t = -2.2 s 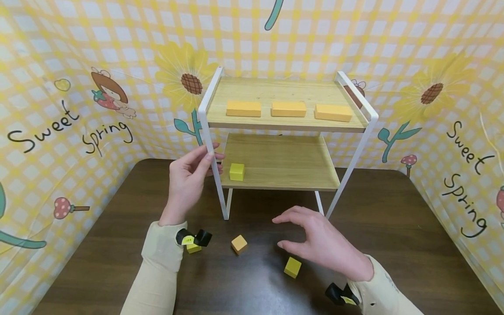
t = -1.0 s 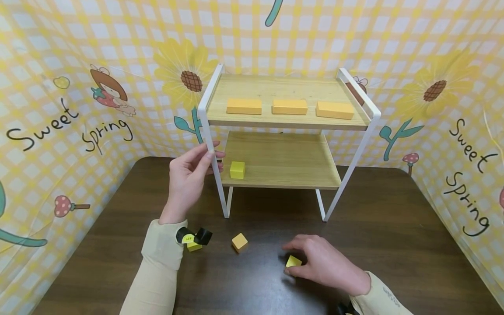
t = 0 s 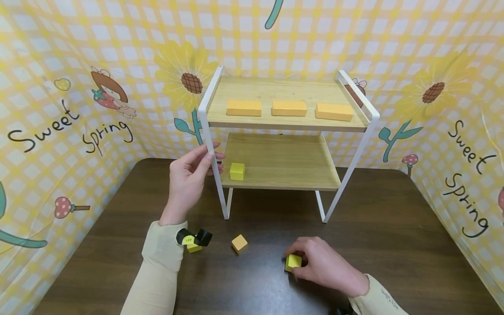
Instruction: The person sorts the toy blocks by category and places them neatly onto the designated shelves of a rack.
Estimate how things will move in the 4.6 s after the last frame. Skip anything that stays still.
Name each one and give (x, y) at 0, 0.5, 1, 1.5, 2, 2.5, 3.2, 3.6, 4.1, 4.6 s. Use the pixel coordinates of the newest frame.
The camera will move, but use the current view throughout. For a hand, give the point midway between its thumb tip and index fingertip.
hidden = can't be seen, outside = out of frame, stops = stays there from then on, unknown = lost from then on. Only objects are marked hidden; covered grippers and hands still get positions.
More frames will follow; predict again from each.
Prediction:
yellow cube: (293, 262) (294, 253) (295, 245) (294, 243) (292, 239) (290, 233) (288, 224) (286, 220) (285, 219) (283, 210)
right hand: (280, 260) (282, 250) (283, 242) (283, 239) (281, 237) (280, 231) (278, 222) (276, 218) (275, 217) (273, 210)

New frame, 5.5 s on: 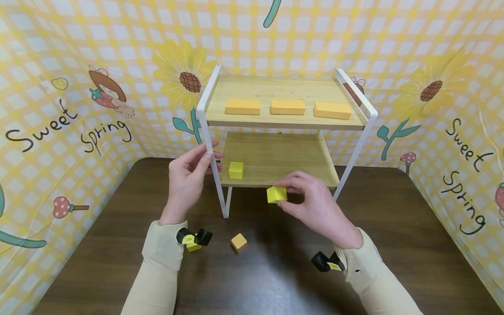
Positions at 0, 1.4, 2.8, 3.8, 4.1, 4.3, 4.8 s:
yellow cube: (276, 194) (266, 172) (261, 170) stops
right hand: (267, 194) (257, 170) (250, 166) (244, 190) (241, 200) (239, 205) (237, 217)

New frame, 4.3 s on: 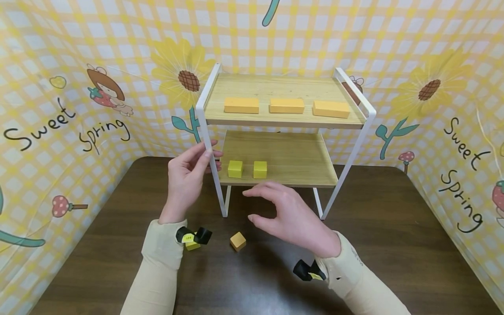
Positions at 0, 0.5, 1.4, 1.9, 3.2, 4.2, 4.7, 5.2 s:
orange cube: (237, 242) (237, 242) (237, 242) (237, 240) (241, 235) (248, 225) (251, 222) (256, 215)
right hand: (238, 204) (236, 216) (231, 234) (226, 237) (229, 234) (237, 223) (239, 221) (245, 214)

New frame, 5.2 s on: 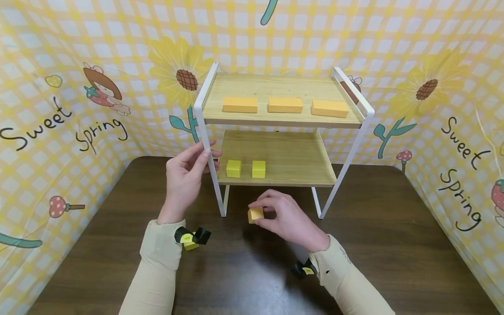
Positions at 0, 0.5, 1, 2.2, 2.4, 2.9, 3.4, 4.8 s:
orange cube: (255, 214) (260, 209) (263, 206) (273, 193) (275, 190) (281, 182) (285, 175) (284, 170)
right hand: (244, 214) (249, 209) (251, 205) (262, 193) (264, 190) (270, 181) (275, 175) (272, 167)

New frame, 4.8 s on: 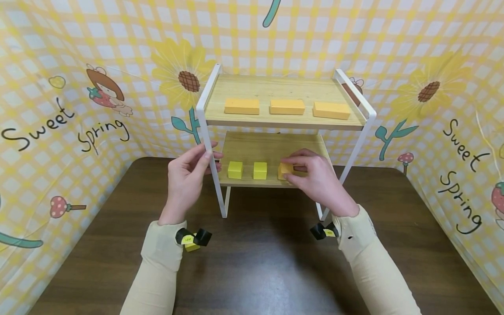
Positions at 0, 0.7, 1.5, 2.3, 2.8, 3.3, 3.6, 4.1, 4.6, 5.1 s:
right hand: (274, 169) (273, 169) (269, 173) (256, 194) (244, 208) (234, 218) (225, 228) (207, 237) (192, 238) (183, 241)

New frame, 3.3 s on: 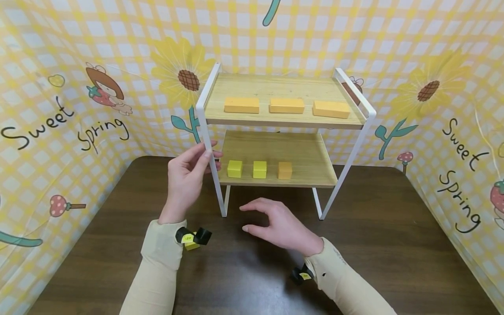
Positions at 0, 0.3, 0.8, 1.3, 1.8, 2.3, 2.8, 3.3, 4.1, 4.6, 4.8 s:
yellow cube: (192, 246) (192, 246) (192, 246) (192, 246) (192, 246) (190, 244) (195, 243) (203, 240) (220, 229) (226, 226) (228, 226)
right hand: (234, 217) (225, 227) (207, 236) (191, 237) (183, 240) (182, 239) (186, 239) (195, 236) (209, 227) (215, 224) (216, 223)

